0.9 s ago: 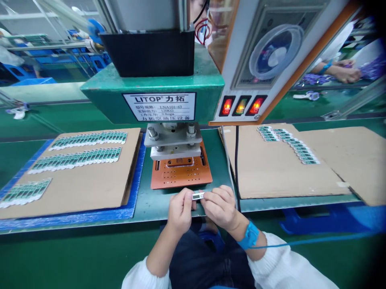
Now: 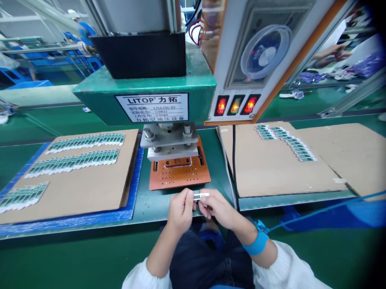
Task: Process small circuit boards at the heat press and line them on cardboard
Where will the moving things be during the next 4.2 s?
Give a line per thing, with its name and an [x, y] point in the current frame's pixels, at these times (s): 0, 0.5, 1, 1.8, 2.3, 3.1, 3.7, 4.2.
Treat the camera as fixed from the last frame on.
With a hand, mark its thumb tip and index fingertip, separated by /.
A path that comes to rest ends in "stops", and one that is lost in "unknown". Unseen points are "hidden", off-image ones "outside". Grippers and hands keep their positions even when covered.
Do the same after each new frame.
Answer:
small green and white circuit board: [200, 196] [200, 195] [200, 196] [200, 196] [200, 197] [199, 198] [46, 208] outside
left hand: [192, 192]/[193, 208] [192, 192]/[194, 208] [192, 192]/[195, 207] [191, 192]/[195, 207] [192, 192]/[195, 208] [190, 194]/[194, 206] [91, 201]/[94, 190] [38, 200]/[45, 192]

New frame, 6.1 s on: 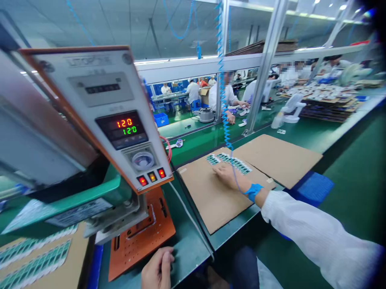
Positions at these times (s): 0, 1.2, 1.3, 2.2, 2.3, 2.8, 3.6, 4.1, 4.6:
small green and white circuit board: [216, 165] [163, 260] [163, 260] [163, 260] [163, 260] [163, 260] [162, 260] [162, 261] [166, 258]
left hand: [168, 252]/[174, 252] [153, 256]/[164, 276] stops
right hand: [221, 171]/[216, 170] [163, 251]/[175, 270] [164, 251]/[175, 271] [165, 250]/[174, 271] [164, 250]/[174, 271] [164, 251]/[173, 271] [163, 250]/[172, 270] [162, 251]/[171, 271] [166, 256]/[165, 265]

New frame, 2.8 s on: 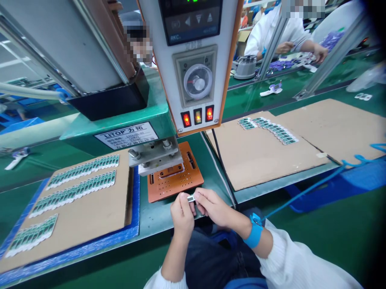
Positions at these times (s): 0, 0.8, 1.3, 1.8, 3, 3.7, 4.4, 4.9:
small green and white circuit board: [191, 198] [190, 198] [190, 199] [194, 198] hidden [170, 171] stops
left hand: [184, 193]/[192, 207] [184, 193]/[192, 207] [184, 193]/[191, 208] [183, 194]/[192, 208] [188, 198]/[198, 200] [191, 196]/[199, 201] [196, 193]/[199, 200] [197, 191]/[201, 198]
right hand: [193, 192]/[199, 207] [192, 191]/[199, 207] [191, 192]/[198, 207] [195, 196]/[193, 202] [175, 177]/[169, 165] [204, 177]/[201, 178] [207, 177]/[208, 191] [205, 181]/[206, 194]

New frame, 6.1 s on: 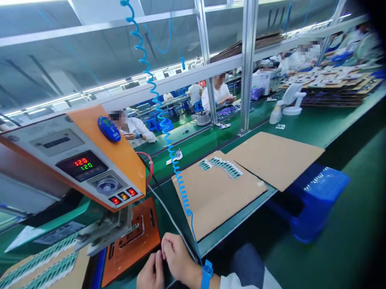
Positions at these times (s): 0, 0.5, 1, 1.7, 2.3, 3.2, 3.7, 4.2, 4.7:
small green and white circuit board: [129, 239] [129, 239] [137, 239] [155, 262] [156, 261] stops
left hand: [160, 254]/[164, 263] [124, 265]/[128, 259] [131, 248]/[135, 245] [156, 265]/[155, 257] [156, 265]/[158, 258] stops
right hand: [164, 242]/[165, 255] [160, 254]/[163, 265] [156, 250]/[161, 276] [155, 251]/[165, 269] stops

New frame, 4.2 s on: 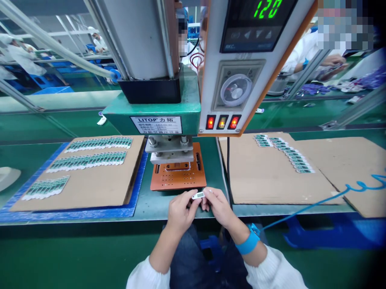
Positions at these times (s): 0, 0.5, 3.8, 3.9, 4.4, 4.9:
left hand: [197, 198]/[197, 192] [197, 198]/[197, 192] [192, 193]/[192, 203] [191, 192]/[192, 205] [191, 189]/[193, 206] [191, 189]/[193, 207]
right hand: [204, 188]/[204, 205] [203, 188]/[204, 205] [199, 196]/[200, 195] [201, 195]/[202, 201] [201, 191]/[203, 208] [201, 191]/[201, 207]

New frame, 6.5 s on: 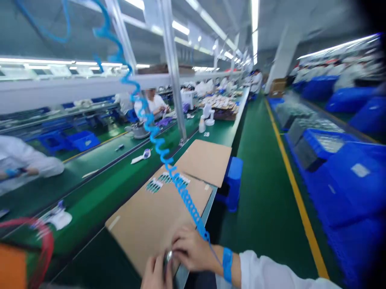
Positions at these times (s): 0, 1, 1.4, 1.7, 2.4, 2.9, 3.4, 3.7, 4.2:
small green and white circuit board: [168, 258] [164, 269] [163, 273] [164, 268] stops
left hand: [171, 256]/[174, 250] [159, 283]/[156, 269] [159, 282]/[158, 272] stops
right hand: [174, 256]/[171, 255] [170, 267]/[165, 263] [168, 267]/[165, 267] [171, 250]/[168, 255] [172, 253]/[168, 258] stops

